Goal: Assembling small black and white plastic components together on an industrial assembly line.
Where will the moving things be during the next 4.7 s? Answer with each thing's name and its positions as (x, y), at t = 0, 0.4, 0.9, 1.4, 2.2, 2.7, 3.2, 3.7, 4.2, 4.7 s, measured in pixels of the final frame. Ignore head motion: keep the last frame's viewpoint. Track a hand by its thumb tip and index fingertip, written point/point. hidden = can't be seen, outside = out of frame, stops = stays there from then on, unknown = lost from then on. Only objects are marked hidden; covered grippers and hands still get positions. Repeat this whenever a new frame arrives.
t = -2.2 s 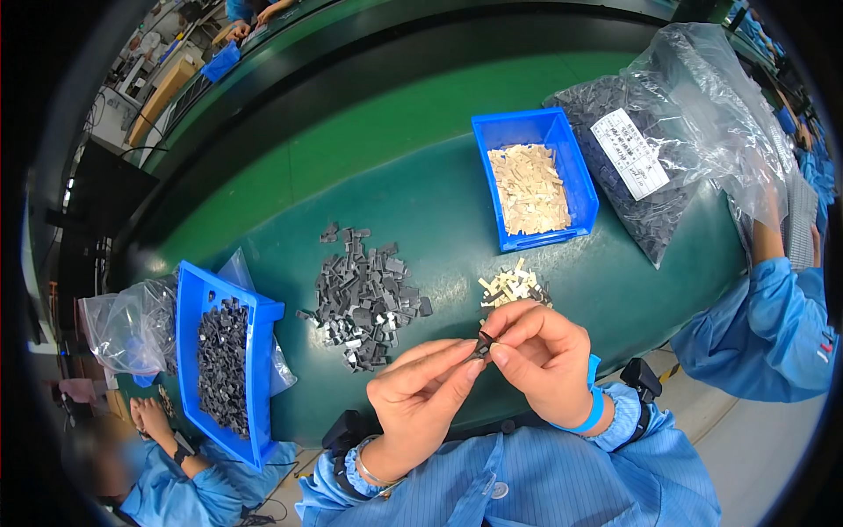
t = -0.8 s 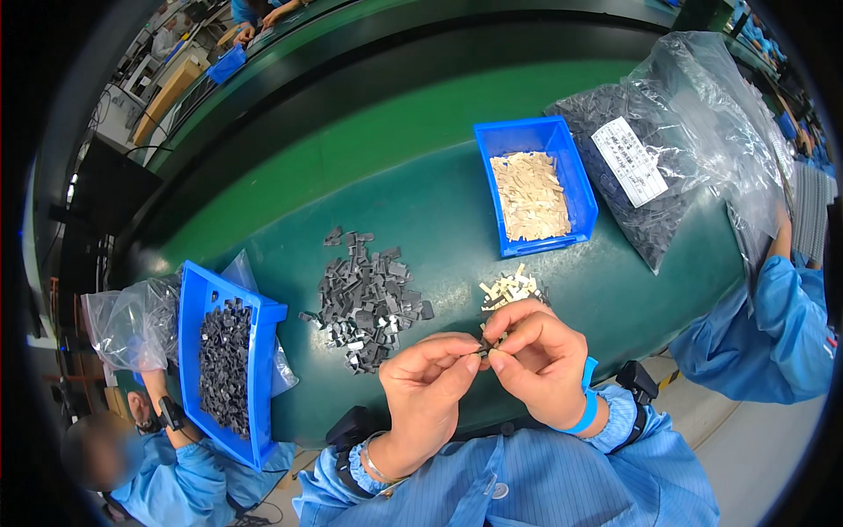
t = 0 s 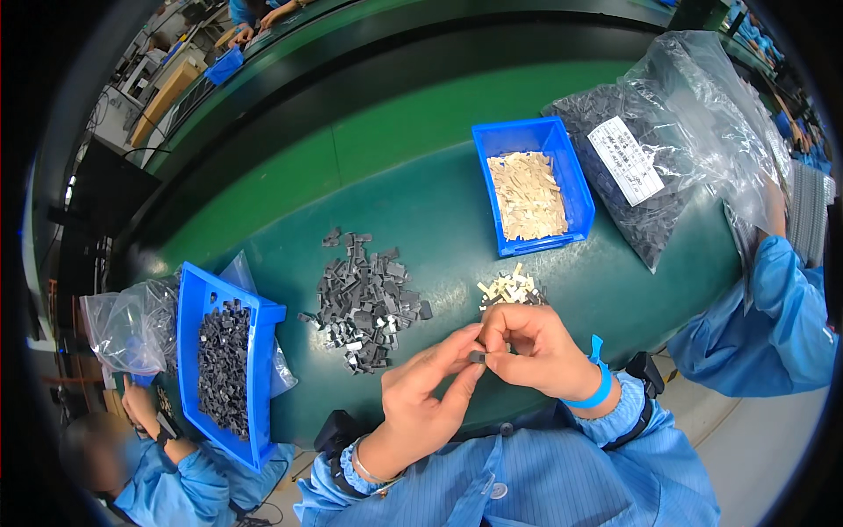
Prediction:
small black plastic housing: (477, 357) (486, 359) (485, 412) hidden hidden hidden hidden hidden hidden hidden
black flexible adhesive strip: (481, 356) (489, 356) (487, 411) hidden hidden hidden hidden hidden hidden hidden
black flexible adhesive strip: hidden hidden hidden hidden (473, 320) (468, 327) (492, 346) (487, 353) stops
left hand: (478, 367)/(472, 328) (475, 374)/(482, 342) (467, 413)/(478, 402) (191, 362)/(173, 347) (477, 334)/(473, 306) (467, 332)/(467, 319) (490, 358)/(494, 349) (484, 362)/(490, 350) (483, 360)/(488, 353) (482, 365)/(486, 355)
right hand: (485, 357)/(490, 357) (494, 358)/(498, 356) (489, 416)/(513, 396) (521, 305)/(512, 289) (494, 313)/(489, 309) (485, 329)/(488, 315) (501, 349)/(501, 338) (500, 354)/(499, 342) stops

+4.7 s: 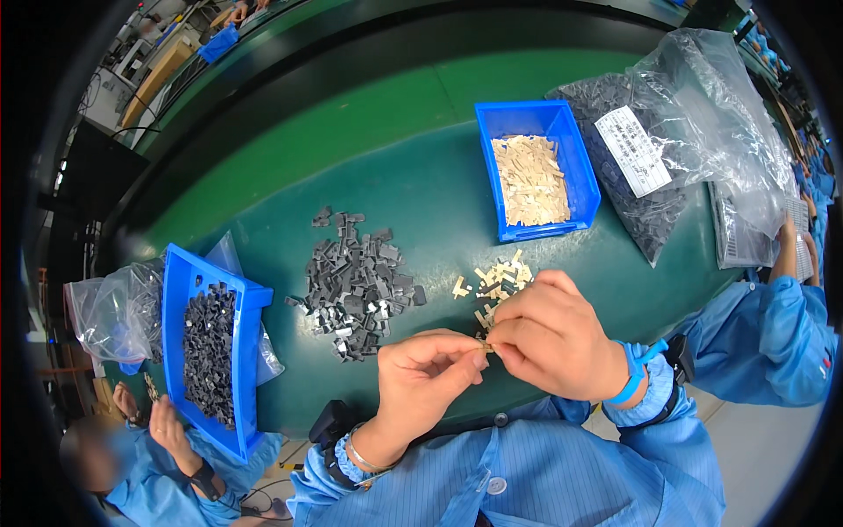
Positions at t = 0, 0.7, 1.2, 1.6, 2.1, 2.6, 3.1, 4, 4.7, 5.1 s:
black flexible adhesive strip: (485, 345) (474, 317) (481, 331) (463, 333) (472, 327) (475, 328) (477, 328) (416, 337) (473, 380) (464, 342)
left hand: (479, 356)/(483, 345) (459, 332)/(476, 321) (473, 348)/(479, 333) (462, 345)/(464, 331) (467, 342)/(464, 321) (470, 342)/(472, 321) (472, 344)/(477, 324) (417, 349)/(413, 336) (450, 391)/(465, 393) (444, 346)/(425, 326)
right hand: (505, 344)/(503, 332) (517, 308)/(518, 289) (494, 331)/(501, 324) (495, 336)/(498, 326) (478, 335)/(474, 323) unknown

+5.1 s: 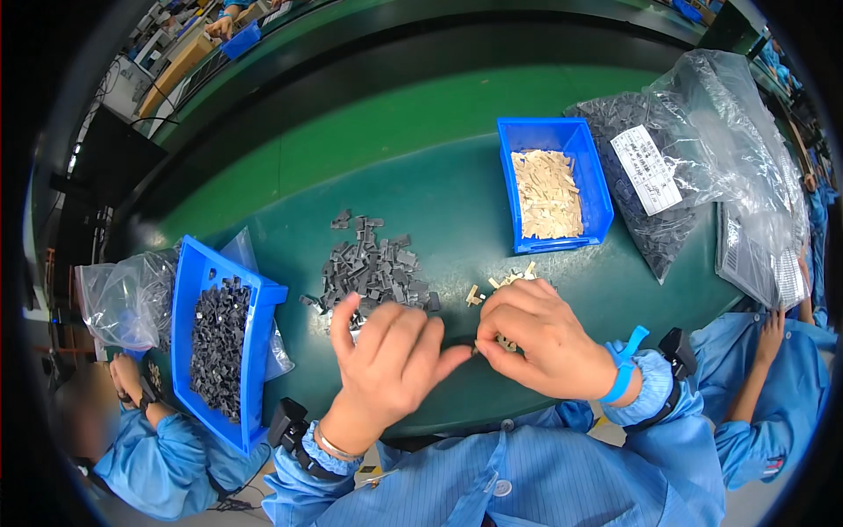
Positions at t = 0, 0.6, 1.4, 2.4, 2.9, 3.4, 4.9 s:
black flexible adhesive strip: (476, 349) (494, 301) (514, 329) (477, 352) (487, 339) (486, 363) (495, 350)
small black plastic housing: hidden hidden (474, 343) (473, 349) (483, 347) (482, 364) (479, 366)
left hand: (455, 352)/(439, 331) (413, 269)/(401, 256) (462, 362)/(477, 316) (460, 346)/(473, 323) (467, 347)/(497, 336) (469, 374)/(492, 358) (480, 379)/(485, 347)
right hand: (490, 341)/(499, 336) (508, 302)/(514, 297) (512, 345)/(521, 335) (485, 361)/(486, 349) (492, 353)/(489, 338) (489, 378)/(498, 360) (498, 364)/(504, 362)

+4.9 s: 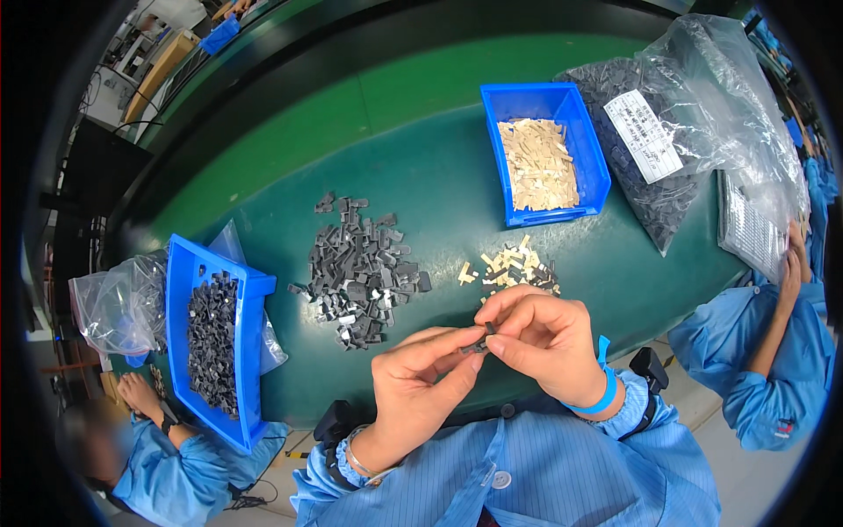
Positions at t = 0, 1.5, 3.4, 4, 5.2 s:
black flexible adhesive strip: (490, 331) (495, 361) hidden hidden hidden
small black plastic housing: (474, 348) (488, 365) hidden hidden hidden
black flexible adhesive strip: hidden hidden (466, 274) (457, 288) (451, 336)
left hand: (476, 361)/(479, 328) (486, 378)/(491, 351) (226, 356)/(196, 324) (440, 342)/(436, 311) (439, 344)/(445, 329)
right hand: (494, 345)/(500, 343) (507, 354)/(504, 355) (495, 282)/(488, 266) (467, 293)/(472, 286) (460, 341)/(463, 326)

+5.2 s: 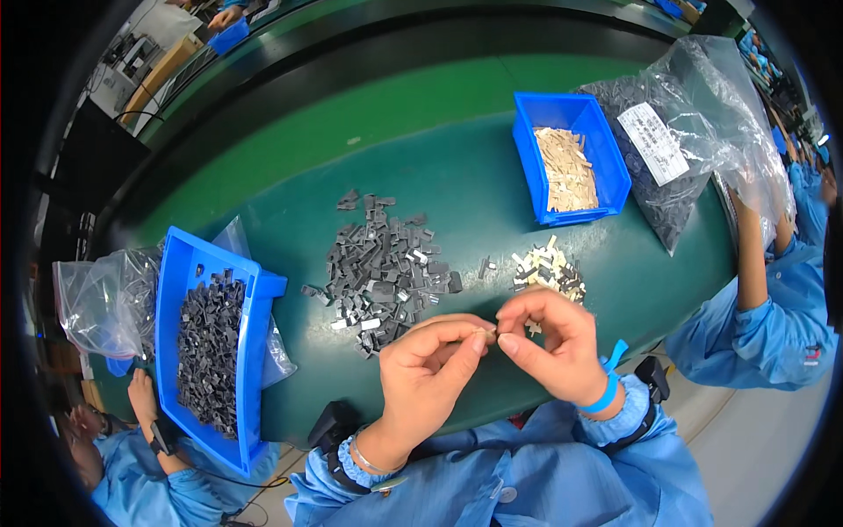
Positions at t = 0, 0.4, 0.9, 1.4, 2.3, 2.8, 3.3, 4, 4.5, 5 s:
black flexible adhesive strip: (491, 333) (491, 337) (482, 338) (475, 332) (459, 344) (459, 342) (461, 340) (425, 329) (461, 372) (481, 369)
left hand: (480, 342)/(485, 326) (483, 350)/(492, 338) (480, 349)/(484, 338) (464, 343)/(472, 328) (448, 336)/(449, 324) (453, 342)/(451, 328) (455, 346)/(456, 331) (426, 339)/(420, 333) (455, 383)/(459, 388) (473, 378)/(465, 368)
right hand: (501, 338)/(502, 322) (499, 340)/(504, 333) (496, 343)/(496, 329) (500, 334)/(491, 329) (474, 343)/(463, 339) (469, 344)/(461, 339) (472, 341)/(462, 337) (614, 169)/(615, 167) (518, 309)/(515, 302) (492, 361)/(498, 355)

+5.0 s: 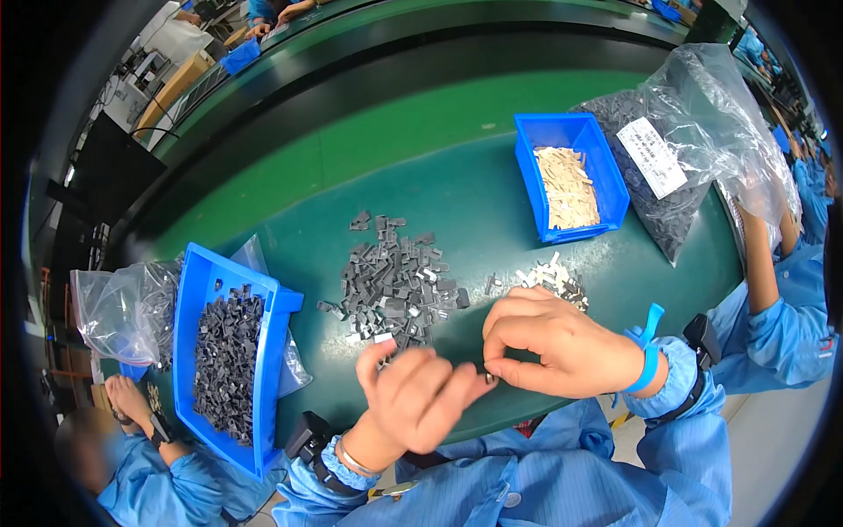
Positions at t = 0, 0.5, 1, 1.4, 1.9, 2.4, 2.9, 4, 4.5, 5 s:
black flexible adhesive strip: (489, 377) (517, 285) (523, 286) (512, 306) (474, 360) (512, 312) (500, 341) (490, 339) (489, 339) (492, 352)
small black plastic housing: hidden hidden hidden hidden (468, 349) (492, 358) (482, 348) (479, 351) (478, 351) (481, 362)
left hand: (482, 386)/(473, 375) (446, 289)/(443, 280) (451, 286)/(445, 282) (414, 287)/(415, 269) (458, 337)/(466, 326) (489, 373)/(490, 341) (474, 362)/(480, 334) (479, 367)/(481, 336) (476, 365)/(478, 336) (475, 373)/(484, 347)
right hand: (499, 369)/(504, 364) (529, 290)/(532, 289) (531, 300)/(535, 300) (520, 310)/(525, 308) (483, 363)/(483, 352) (505, 363)/(517, 310) (509, 353)/(510, 337) (494, 355)/(499, 348) stops

